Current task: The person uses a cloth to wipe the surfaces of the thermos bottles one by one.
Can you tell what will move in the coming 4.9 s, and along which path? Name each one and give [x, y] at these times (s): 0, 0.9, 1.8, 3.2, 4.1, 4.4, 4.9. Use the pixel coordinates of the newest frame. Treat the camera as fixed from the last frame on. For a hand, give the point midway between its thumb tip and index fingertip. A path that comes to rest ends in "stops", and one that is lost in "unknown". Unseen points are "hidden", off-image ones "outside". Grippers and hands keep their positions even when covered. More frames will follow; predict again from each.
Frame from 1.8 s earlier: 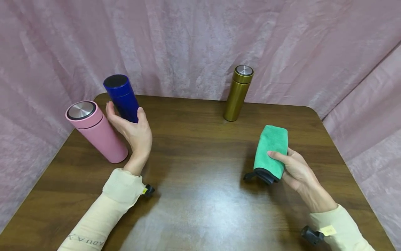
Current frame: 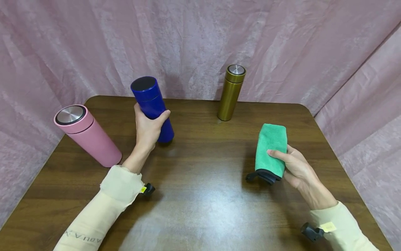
blue thermos bottle: [155, 111] [203, 124] [214, 132] stops
green cloth with black edge: [271, 151] [274, 149] [273, 143] [227, 93] [225, 104] [233, 113] [221, 117]
left hand: [156, 104] [204, 120] [216, 129] [218, 125] stops
right hand: [266, 146] [268, 144] [268, 137] [235, 95] [235, 109] [241, 116] [229, 117]

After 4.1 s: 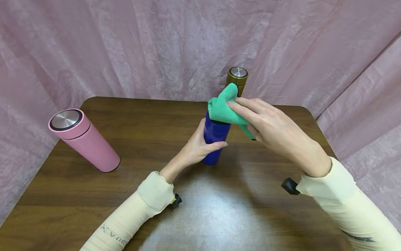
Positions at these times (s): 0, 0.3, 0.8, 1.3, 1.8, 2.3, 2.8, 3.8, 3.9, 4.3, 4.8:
green cloth with black edge: [227, 109] [236, 118] [224, 123] [214, 110] [220, 98] [235, 108] [237, 126] [208, 103] [211, 101] [218, 99] [231, 103]
right hand: [238, 113] [244, 121] [232, 123] [215, 105] [219, 93] [235, 106] [238, 122] [208, 99] [210, 98] [217, 96] [233, 100]

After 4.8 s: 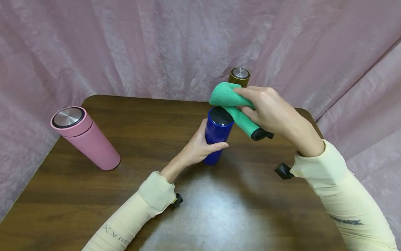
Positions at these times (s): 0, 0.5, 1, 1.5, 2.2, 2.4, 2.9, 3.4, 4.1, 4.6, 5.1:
green cloth with black edge: [234, 104] [245, 116] [249, 126] [236, 128] [223, 112] [227, 109] [246, 108] [246, 115] [242, 116] [239, 120] [238, 122]
right hand: [236, 101] [247, 115] [250, 124] [237, 126] [225, 105] [230, 101] [249, 97] [248, 104] [242, 111] [239, 113] [238, 122]

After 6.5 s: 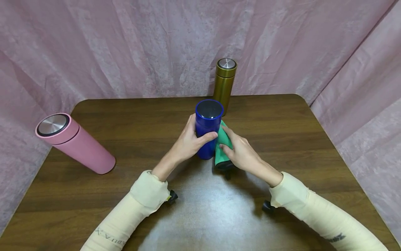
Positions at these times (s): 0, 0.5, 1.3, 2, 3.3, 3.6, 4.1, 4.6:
blue thermos bottle: [207, 130] [207, 130] [206, 129] [206, 127] [207, 128] [206, 128] [206, 126] [202, 123]
green cloth with black edge: [222, 145] [229, 131] [228, 129] [224, 134] [220, 148] [223, 142] [226, 132] [215, 127]
left hand: [209, 120] [208, 119] [206, 116] [206, 115] [206, 116] [208, 115] [207, 111] [200, 104]
right hand: [219, 134] [228, 124] [230, 122] [221, 130] [219, 140] [223, 134] [224, 125] [215, 132]

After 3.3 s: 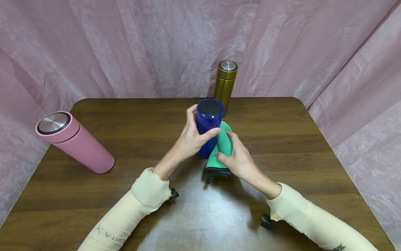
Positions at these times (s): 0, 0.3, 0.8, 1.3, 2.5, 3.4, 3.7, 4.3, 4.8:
blue thermos bottle: [208, 128] [208, 128] [208, 127] [203, 123] [201, 118] [202, 117] [199, 115] [188, 111] [182, 113]
green cloth with black edge: [221, 149] [224, 143] [228, 132] [217, 128] [201, 134] [197, 155] [197, 154] [210, 150] [235, 140]
left hand: [208, 117] [210, 116] [209, 112] [202, 105] [197, 98] [199, 97] [192, 94] [168, 90] [157, 93]
right hand: [220, 141] [224, 135] [226, 126] [217, 133] [206, 142] [204, 157] [204, 155] [216, 152] [236, 134]

